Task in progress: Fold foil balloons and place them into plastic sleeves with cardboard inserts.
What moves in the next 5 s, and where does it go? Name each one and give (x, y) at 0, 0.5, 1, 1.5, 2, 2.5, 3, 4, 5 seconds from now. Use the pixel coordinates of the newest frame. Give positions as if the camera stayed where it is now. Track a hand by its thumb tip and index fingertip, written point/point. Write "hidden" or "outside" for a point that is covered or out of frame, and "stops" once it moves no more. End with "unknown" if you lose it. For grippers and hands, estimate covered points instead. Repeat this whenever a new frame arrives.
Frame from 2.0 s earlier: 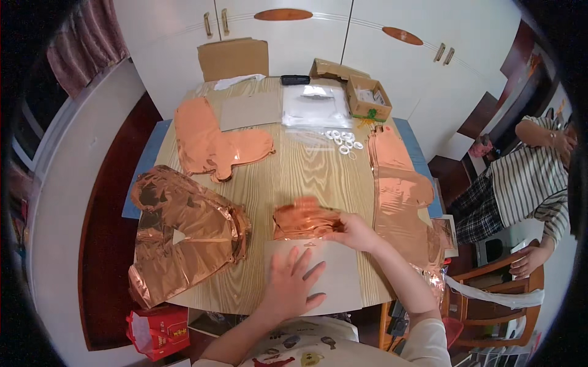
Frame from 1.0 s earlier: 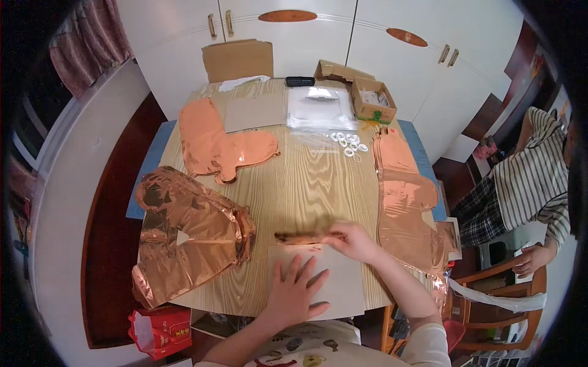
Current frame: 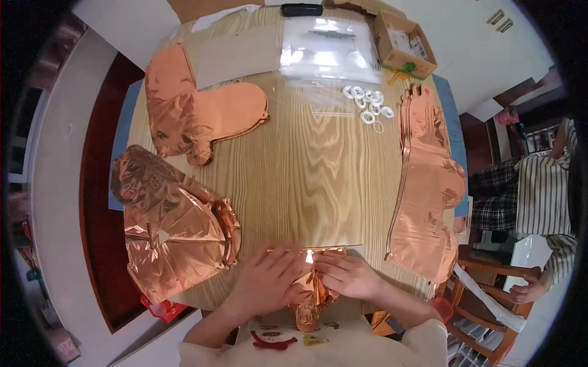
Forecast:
folded rose-gold foil balloon: (310, 283) (309, 282) (307, 280) (309, 280) (308, 279) (309, 270) (310, 270) (318, 267) (315, 263)
cardboard insert with hang slot: (312, 283) (312, 283) (312, 283) (309, 292) (308, 299) stops
left hand: (297, 286)/(298, 258) (304, 289)/(306, 257) (295, 289)/(285, 249) (315, 273)/(326, 241) (311, 267)/(326, 240) (314, 265)/(330, 237) (317, 269)/(329, 236) (318, 266)/(330, 238) (311, 272)/(331, 257)
right hand: (329, 280)/(323, 273) (315, 294)/(315, 256) (319, 286)/(330, 250) (321, 275)/(331, 240) (307, 303)/(316, 270) (318, 283)/(312, 277) (306, 291)/(308, 277) (317, 298)/(313, 286) (332, 248)/(324, 228)

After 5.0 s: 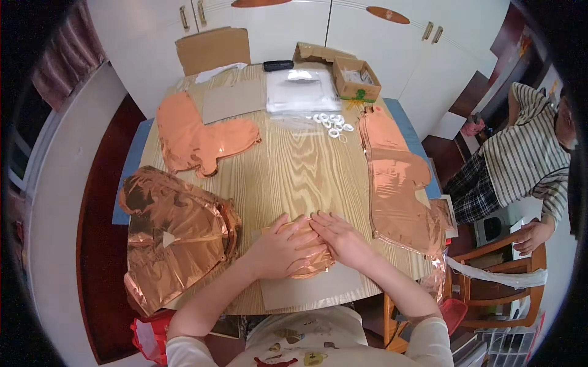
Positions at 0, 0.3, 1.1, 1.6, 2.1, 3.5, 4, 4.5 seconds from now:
folded rose-gold foil balloon: (311, 255) (311, 250) (306, 256) (311, 250) (313, 249) (298, 255) (289, 276) (293, 290)
cardboard insert with hang slot: (311, 270) (311, 270) (311, 270) (307, 271) (328, 297) (374, 199) (374, 199) (367, 202)
left hand: (308, 263)/(323, 245) (304, 262)/(306, 227) (312, 247)/(316, 213) (313, 263)/(319, 223) (314, 265)/(322, 226) (292, 263)/(281, 220) (300, 307)/(294, 276) (287, 313)/(294, 293)
right hand: (324, 241)/(314, 221) (319, 248)/(316, 221) (316, 268)/(320, 220) (317, 305)/(312, 282) (351, 325)/(343, 319) (308, 260)/(309, 220) (303, 285)/(307, 250) (337, 255)/(351, 216)

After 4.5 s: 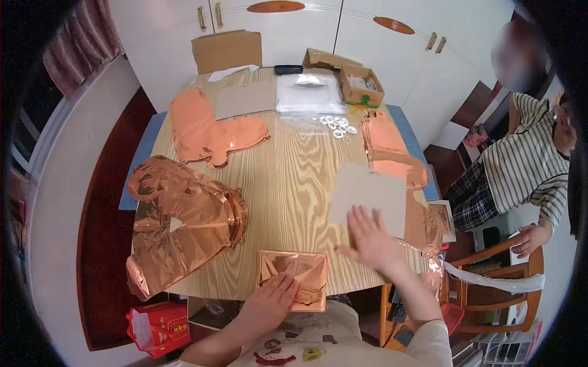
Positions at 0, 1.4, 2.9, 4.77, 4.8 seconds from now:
folded rose-gold foil balloon: (294, 279) (296, 259) (284, 289) (258, 286) (261, 287)
cardboard insert with hang slot: (367, 199) (301, 256) (288, 283) (261, 281) (265, 282)
left hand: (287, 302)/(295, 282) (281, 266)/(289, 258) (277, 308)/(282, 305) (252, 308)/(252, 301) (255, 308)/(258, 304)
right hand: (338, 248)/(353, 212) (316, 260)/(309, 223) (327, 304)/(291, 251) (303, 226)/(313, 222) (302, 229)/(313, 225)

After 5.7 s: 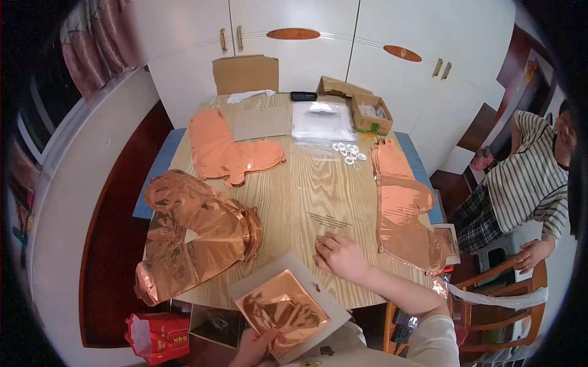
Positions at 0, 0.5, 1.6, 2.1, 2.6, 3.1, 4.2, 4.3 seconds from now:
folded rose-gold foil balloon: (282, 311) (287, 309) (292, 298) (284, 294) (284, 298) (291, 302) (304, 293) (306, 292)
cardboard insert with hang slot: (288, 306) (293, 305) (294, 294) (291, 288) (292, 294) (295, 298) (303, 290) (304, 290)
clear plastic sleeve with printed warning: (331, 213) (334, 223) (336, 245) (322, 239) (321, 249) (313, 256) (310, 265) (310, 266)
left hand: (271, 330)/(273, 332) (277, 325)/(282, 326) (291, 318)/(296, 321) (292, 315)/(295, 311) (291, 317)/(293, 307) (280, 323)/(280, 322) (292, 323)/(295, 321) (295, 320)/(299, 318)
right hand: (319, 257)/(319, 243) (323, 260)/(324, 254) (320, 286)/(321, 279) (308, 287)/(307, 279) (301, 301)/(298, 293) (303, 312)/(299, 300) (306, 318)/(303, 308) (304, 319)/(304, 311)

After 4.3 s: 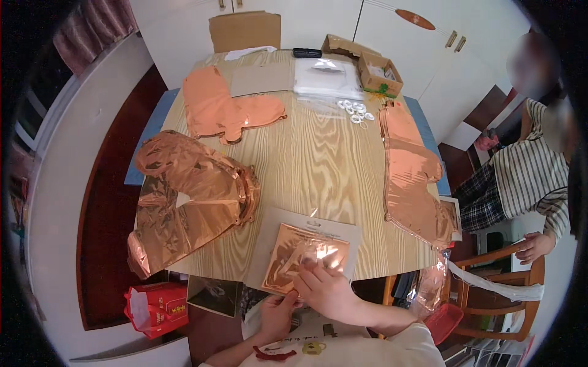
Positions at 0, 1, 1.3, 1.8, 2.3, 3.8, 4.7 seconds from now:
folded rose-gold foil balloon: (306, 261) (308, 247) (304, 248) (296, 263) (291, 271) stops
cardboard insert with hang slot: (304, 258) (306, 244) (303, 245) (298, 259) (293, 264) (294, 264) (298, 262)
clear plastic sleeve with printed warning: (311, 231) (307, 240) (304, 244) (299, 259) (295, 263) (296, 263) (300, 261)
left hand: (294, 291)/(298, 288) (285, 292)/(300, 291) (278, 291)/(290, 289) (277, 293)/(282, 293) (273, 294)/(275, 292) stops
right hand: (304, 291)/(304, 282) (309, 287)/(307, 275) (309, 289)/(311, 266) (342, 238)/(341, 219) (338, 248)/(335, 248) (340, 255)/(336, 246) (338, 240)/(338, 243)

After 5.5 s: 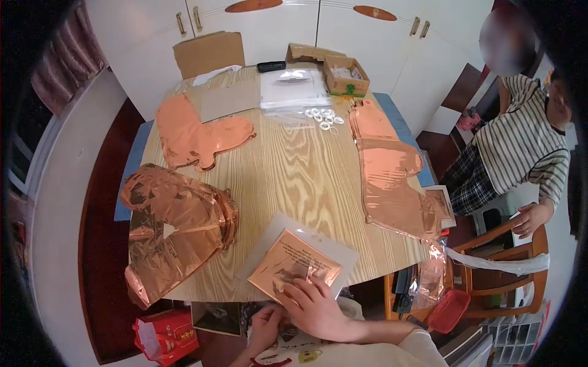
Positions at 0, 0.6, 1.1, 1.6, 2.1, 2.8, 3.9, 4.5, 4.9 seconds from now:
folded rose-gold foil balloon: (294, 269) (294, 267) (290, 282) (288, 289) (286, 294) (286, 295) (283, 301) (279, 294) (281, 278)
cardboard insert with hang slot: (297, 265) (296, 264) (291, 277) (291, 282) (290, 287) (289, 288) (289, 294) (284, 288) (281, 274)
clear plastic sleeve with printed warning: (297, 265) (296, 264) (291, 277) (291, 282) (290, 287) (289, 288) (287, 294) (283, 289) (280, 276)
left hand: (277, 307)/(283, 307) (285, 311)/(289, 311) (287, 313)/(292, 310) (280, 317)/(286, 316) (276, 323)/(281, 317) (275, 325)/(277, 319) (270, 327)/(270, 319) (269, 324)/(270, 318) (279, 312)/(282, 308)
right hand: (292, 315)/(285, 297) (293, 315)/(289, 290) (323, 247)/(321, 230) (325, 251)/(319, 254) (324, 258)/(323, 261) (320, 259)/(325, 261) (327, 259)/(314, 270) (322, 250)/(309, 257) (323, 258)/(323, 236)

